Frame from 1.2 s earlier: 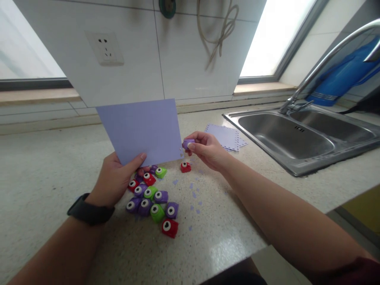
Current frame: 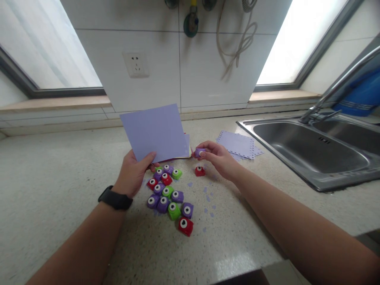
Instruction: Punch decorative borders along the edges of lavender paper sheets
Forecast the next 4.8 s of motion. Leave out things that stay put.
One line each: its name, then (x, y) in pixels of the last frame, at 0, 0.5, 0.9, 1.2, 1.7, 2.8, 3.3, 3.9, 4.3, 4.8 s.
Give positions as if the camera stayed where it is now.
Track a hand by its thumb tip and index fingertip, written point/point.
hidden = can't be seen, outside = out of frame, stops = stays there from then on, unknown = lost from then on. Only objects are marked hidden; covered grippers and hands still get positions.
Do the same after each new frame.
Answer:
purple craft punch: (200, 153) (196, 159) (202, 160) (206, 160) (200, 165) stops
green craft punch: (176, 174) (176, 174) (176, 174) (176, 174) (176, 174) (191, 167) (199, 147) stops
right hand: (198, 153)/(197, 150) (194, 158)/(194, 159) (197, 163)/(198, 167) (196, 160)/(195, 161) (195, 165)/(188, 158) (193, 172)/(190, 164) (197, 155)/(201, 145) (200, 153)/(205, 143) (198, 154)/(203, 144) (197, 155)/(203, 146)

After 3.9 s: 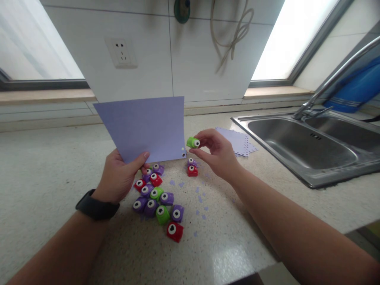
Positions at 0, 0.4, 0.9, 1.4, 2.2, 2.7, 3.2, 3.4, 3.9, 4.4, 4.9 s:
lavender paper sheet: (145, 130) (147, 131) (147, 130) (149, 131) (150, 131) (147, 137) (146, 138) (147, 136) (148, 140) (149, 133) (151, 132)

